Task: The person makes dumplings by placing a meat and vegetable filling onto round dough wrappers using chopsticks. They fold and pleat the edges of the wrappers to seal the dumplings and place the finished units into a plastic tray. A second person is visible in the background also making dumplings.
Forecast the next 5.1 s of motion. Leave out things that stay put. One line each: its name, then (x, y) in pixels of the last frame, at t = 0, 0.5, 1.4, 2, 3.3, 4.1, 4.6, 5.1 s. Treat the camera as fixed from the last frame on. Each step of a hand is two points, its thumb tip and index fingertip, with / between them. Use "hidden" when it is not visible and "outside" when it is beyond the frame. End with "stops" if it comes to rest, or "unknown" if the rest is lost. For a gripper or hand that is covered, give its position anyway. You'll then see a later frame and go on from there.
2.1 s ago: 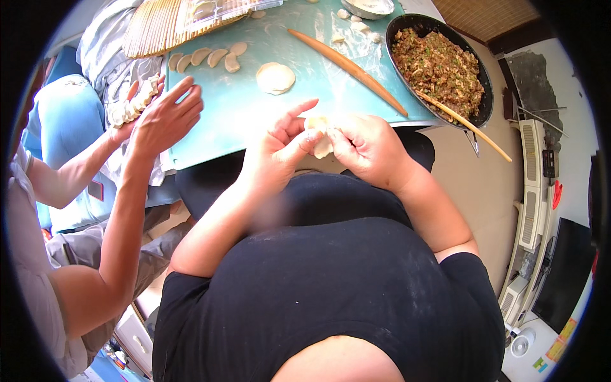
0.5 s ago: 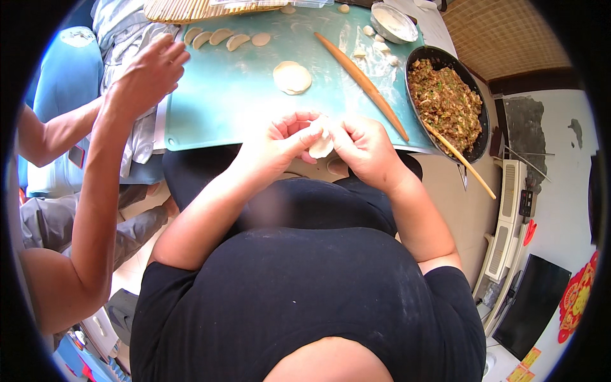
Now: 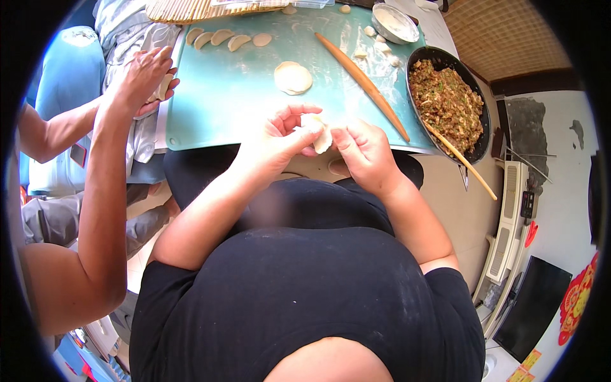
pleated dumpling: (317, 133) (315, 121) (308, 130) (312, 131) outside stops
round dough wrapper for a dumpling: (293, 77) (293, 77) (293, 77) (293, 77) (293, 77) (293, 77) (299, 84) (329, 72)
left hand: (316, 127)/(320, 111) (314, 123)/(314, 100) (309, 145)/(305, 104) (313, 144)/(310, 107) (252, 115)/(250, 109) (299, 77)/(294, 63) (294, 80)/(288, 71) (314, 69)/(309, 63)
right hand: (331, 133)/(326, 135) (329, 141)/(335, 145) (321, 139)/(330, 126) (328, 129)/(336, 124) (237, 3)/outside (372, 129)/(367, 127) (437, 171)/(429, 172) (491, 175)/(486, 170)

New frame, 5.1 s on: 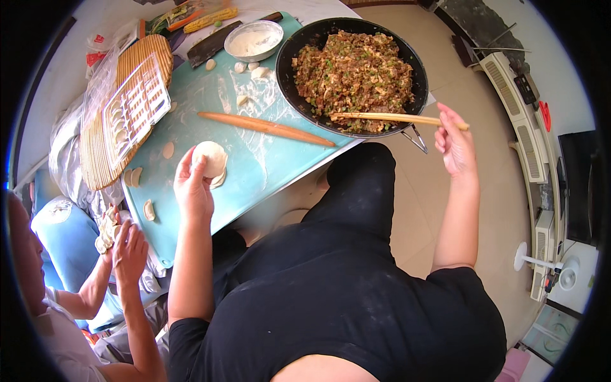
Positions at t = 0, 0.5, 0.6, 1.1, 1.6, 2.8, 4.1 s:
round dough wrapper for a dumpling: (209, 159) (238, 147) (249, 145) (256, 156) (267, 151) (292, 113) (311, 170)
pair of wooden chopsticks: (401, 117) (399, 62) (378, 54) (364, 65) (366, 89) (389, 134) (394, 122)
left hand: (204, 158)/(201, 153) (198, 156)/(236, 128) (209, 153)/(248, 126) (239, 157)/(260, 137) (252, 144)/(272, 135) (289, 109)/(299, 98) (281, 129)/(333, 143)
right hand: (445, 114)/(439, 108) (379, 51)/(370, 57) (357, 42)/(353, 46) (339, 56)/(337, 61) (346, 75)/(340, 82) (399, 129)/(388, 129) (433, 84)/(416, 102)

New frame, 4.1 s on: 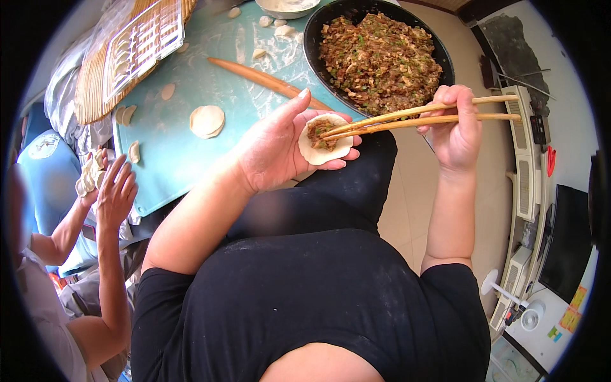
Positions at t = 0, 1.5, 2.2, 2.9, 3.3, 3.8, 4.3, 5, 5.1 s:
round dough wrapper for a dumpling: (326, 138) (300, 120) (299, 118) (303, 120) (305, 120) (307, 128) (303, 128) (305, 139) (304, 138)
pair of wooden chopsticks: (420, 116) (408, 113) (437, 126) (413, 139) (407, 143) (406, 114) (400, 120) (390, 107) (390, 106)
left hand: (301, 88)/(351, 118) (264, 85)/(316, 91) (265, 87)/(313, 91) (272, 87)/(315, 97) (271, 86)/(319, 95) (273, 91)/(321, 107) (269, 89)/(320, 103) (275, 95)/(326, 116) (273, 95)/(324, 116)
right hand: (470, 93)/(448, 103) (461, 106)/(437, 106) (485, 141)/(461, 130) (462, 137)/(433, 131) (450, 137)/(422, 136) (458, 100)/(434, 104) (452, 93)/(433, 103) (431, 70)/(411, 87) (431, 69)/(412, 85)

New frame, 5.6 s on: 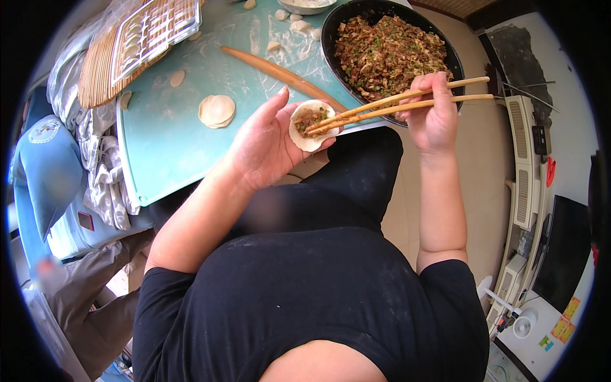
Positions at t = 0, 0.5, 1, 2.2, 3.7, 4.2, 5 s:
round dough wrapper for a dumpling: (313, 125) (303, 120) (282, 126) (247, 164) (248, 191) (245, 177) (246, 182)
pair of wooden chopsticks: (401, 102) (405, 104) (428, 124) (413, 142) stops
left hand: (282, 88)/(328, 104) (272, 88)/(318, 96) (269, 105)/(289, 106) (243, 153)/(264, 141) (272, 205)/(265, 146) (252, 199)/(248, 153) (258, 197)/(248, 160)
right hand: (444, 76)/(423, 87) (454, 95)/(435, 99) (420, 103)/(418, 113) (266, 186)/(253, 179) (273, 192)/(267, 184) (289, 166)/(293, 170) (263, 190)/(281, 190)

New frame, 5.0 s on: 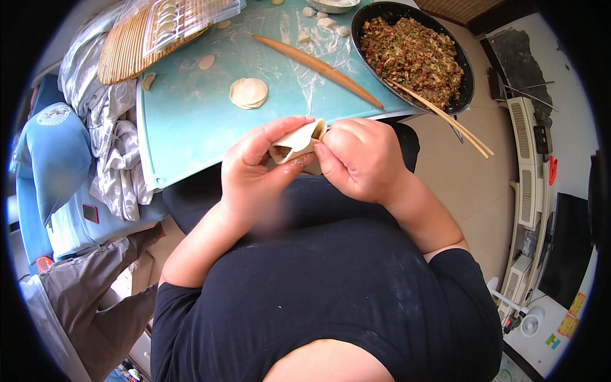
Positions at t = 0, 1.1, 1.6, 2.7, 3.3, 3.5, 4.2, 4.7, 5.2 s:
round dough wrapper for a dumpling: (299, 141) (290, 135) (295, 141) (299, 151) (318, 122) (317, 121) (313, 130) stops
left hand: (309, 159)/(303, 120) (302, 148)/(296, 112) (304, 154)/(298, 117) (317, 161)/(314, 131) (296, 140)/(288, 102) (290, 126)/(294, 120) (290, 143)/(292, 133) (289, 133)/(292, 115) (304, 146)/(298, 120)
right hand: (315, 150)/(334, 150) (315, 137)/(318, 124) (309, 141)/(312, 106) (313, 148)/(311, 136) (319, 142)/(307, 99) (312, 140)/(313, 99) (310, 145)/(309, 107) (310, 148)/(313, 115) (308, 143)/(310, 112)

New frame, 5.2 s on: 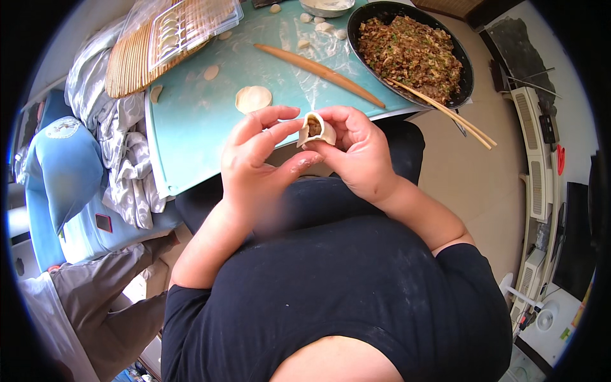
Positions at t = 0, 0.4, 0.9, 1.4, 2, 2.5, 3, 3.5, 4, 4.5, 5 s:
round dough wrapper for a dumpling: (316, 131) (316, 134) (312, 138) (310, 142) (315, 142) (308, 143) (312, 147) (312, 152) (304, 132) (300, 141) (289, 150)
left hand: (307, 147)/(299, 123) (299, 145)/(297, 133) (302, 145)/(300, 115) (303, 148)/(300, 127) (296, 151)/(299, 139) (296, 148)/(299, 127) (296, 152)/(300, 138) (300, 157)/(302, 143) (306, 144)/(304, 116) (294, 140)/(301, 119) (279, 141)/(296, 127)
right hand: (311, 144)/(311, 115) (306, 149)/(308, 120) (307, 152)/(309, 124) (306, 154)/(306, 127) (305, 154)/(304, 127) (306, 157)/(303, 128) (306, 158)/(301, 129) (303, 160)/(296, 137) (308, 134)/(309, 118) (308, 139)/(326, 138) (292, 137)/(316, 143)

